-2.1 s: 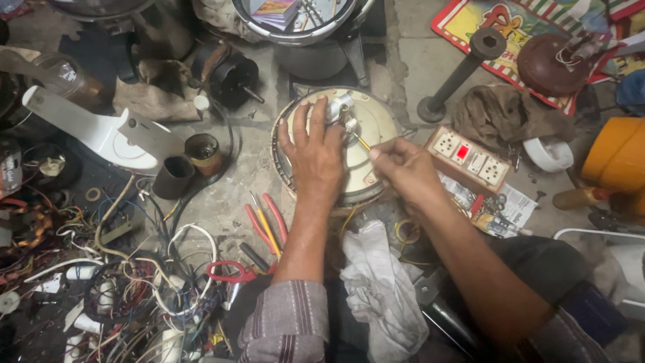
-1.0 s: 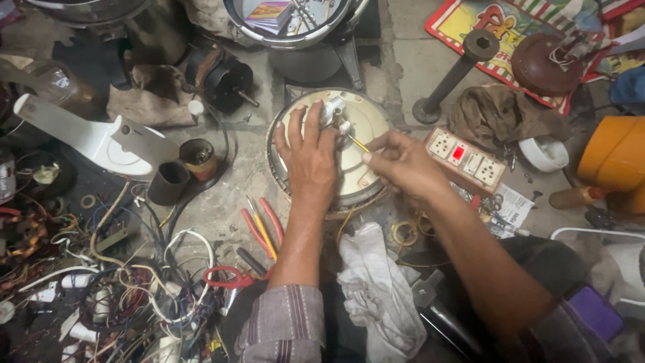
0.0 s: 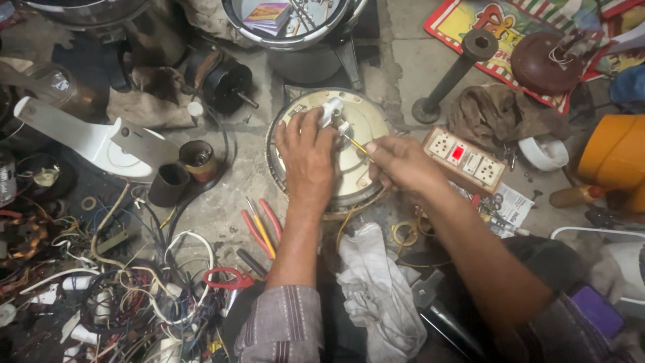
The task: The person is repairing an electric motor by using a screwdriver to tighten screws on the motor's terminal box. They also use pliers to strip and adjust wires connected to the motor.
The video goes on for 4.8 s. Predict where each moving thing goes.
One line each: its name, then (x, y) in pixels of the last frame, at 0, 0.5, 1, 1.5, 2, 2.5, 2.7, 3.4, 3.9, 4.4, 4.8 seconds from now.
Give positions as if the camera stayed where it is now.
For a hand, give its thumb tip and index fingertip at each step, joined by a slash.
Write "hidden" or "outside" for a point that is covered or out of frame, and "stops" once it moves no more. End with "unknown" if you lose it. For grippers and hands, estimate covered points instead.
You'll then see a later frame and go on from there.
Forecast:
yellow screwdriver: (365, 151) (367, 153) (364, 149) (382, 143) (350, 155) (368, 144) (367, 144) (370, 150) (355, 159) (360, 163) (362, 156)
left hand: (334, 143)/(332, 132) (333, 144)/(333, 134) (333, 144)/(333, 134) (326, 149)/(328, 140) (289, 143)/(295, 132) (324, 148)/(322, 135) (327, 147)/(323, 137) (327, 139)/(328, 130) (323, 128)/(321, 116) (322, 150)/(336, 140) (325, 156)/(338, 137)
right hand: (368, 148)/(364, 151) (370, 147)/(362, 148) (368, 152)/(362, 149) (388, 149)/(381, 149) (332, 157)/(335, 158) (347, 148)/(350, 145) (346, 148)/(347, 143) (350, 152)/(346, 144) (335, 166)/(335, 172) (334, 164)/(334, 165) (335, 158)/(336, 157)

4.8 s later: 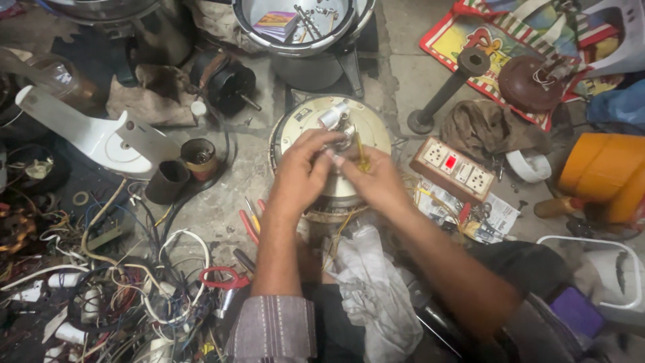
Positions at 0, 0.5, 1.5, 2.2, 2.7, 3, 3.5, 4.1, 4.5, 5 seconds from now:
yellow screwdriver: (362, 157) (373, 144) (380, 161) (362, 160) (364, 161) (366, 160) (377, 151) (362, 129) (368, 158) (364, 161)
right hand: (336, 158)/(337, 158) (353, 142)/(353, 151) (386, 176)/(383, 154) (366, 170)/(362, 154) (365, 169)/(363, 152) (364, 170)/(363, 149) (366, 154)/(376, 138) (345, 138)/(347, 132) (366, 169)/(364, 147) (361, 171)/(361, 152)

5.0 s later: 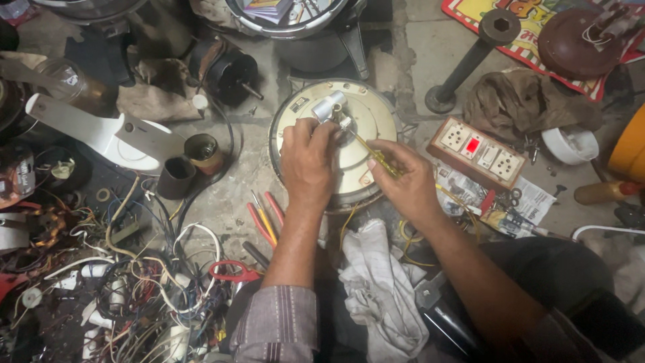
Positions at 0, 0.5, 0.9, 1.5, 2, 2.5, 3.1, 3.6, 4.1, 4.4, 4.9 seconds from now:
right hand: (371, 164)/(371, 143) (371, 165)/(371, 145) (369, 167)/(369, 145) (370, 165)/(371, 144) (372, 160)/(370, 143) (371, 161)/(367, 145) (374, 160)/(369, 146) (378, 154)/(366, 146) (371, 150)/(367, 144) (372, 150)/(367, 151) (365, 156)/(368, 149)

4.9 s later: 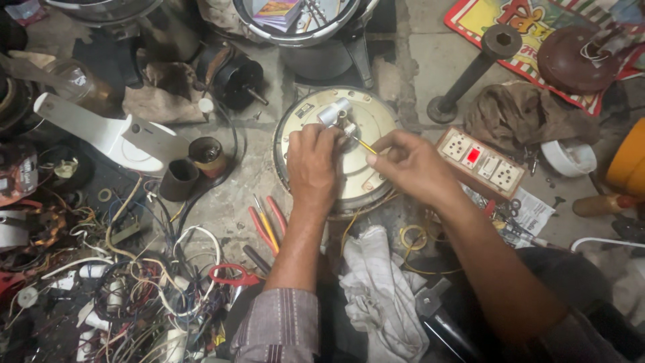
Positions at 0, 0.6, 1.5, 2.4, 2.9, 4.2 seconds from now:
yellow screwdriver: (374, 152) (373, 150) (392, 155) (364, 144) (352, 152) (388, 130)
left hand: (342, 143)/(339, 133) (341, 144)/(341, 132) (313, 146)/(315, 125) (326, 140)/(329, 129) (322, 128)/(319, 122) (338, 149)/(341, 135)
right hand: (371, 161)/(373, 155) (378, 149)/(375, 152) (377, 161)/(377, 152) (344, 147)/(349, 136) (342, 158)/(336, 133) (357, 137)/(361, 137)

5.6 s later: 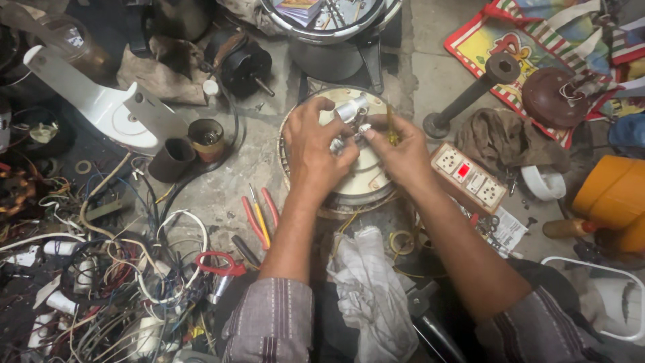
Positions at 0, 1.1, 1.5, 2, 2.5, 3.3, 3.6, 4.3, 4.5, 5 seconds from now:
yellow screwdriver: (391, 131) (394, 127) (384, 161) (383, 164) (383, 164) (380, 158) (383, 157) stops
right hand: (367, 133)/(370, 122) (386, 140)/(385, 122) (382, 170)/(380, 154) (378, 172)/(379, 153) (379, 171)/(379, 152) (382, 168)/(380, 155) (389, 161)/(382, 154) (380, 166)/(382, 152) stops

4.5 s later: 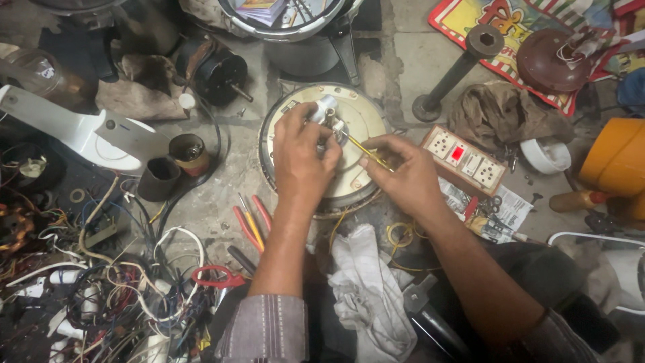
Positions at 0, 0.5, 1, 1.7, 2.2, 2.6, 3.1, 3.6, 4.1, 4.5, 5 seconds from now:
yellow screwdriver: (368, 153) (369, 152) (367, 152) (365, 147) (370, 147) (367, 146) (366, 143) (363, 142) (369, 145) (372, 153) (356, 140)
right hand: (363, 163)/(365, 146) (366, 161)/(367, 146) (365, 162)/(366, 148) (367, 151)/(363, 146) (373, 144)/(367, 146) (368, 152)/(365, 149) (370, 140)/(369, 147) (367, 148)/(369, 147) (374, 149)/(371, 148) (376, 163)/(371, 152) (342, 148)/(346, 132)

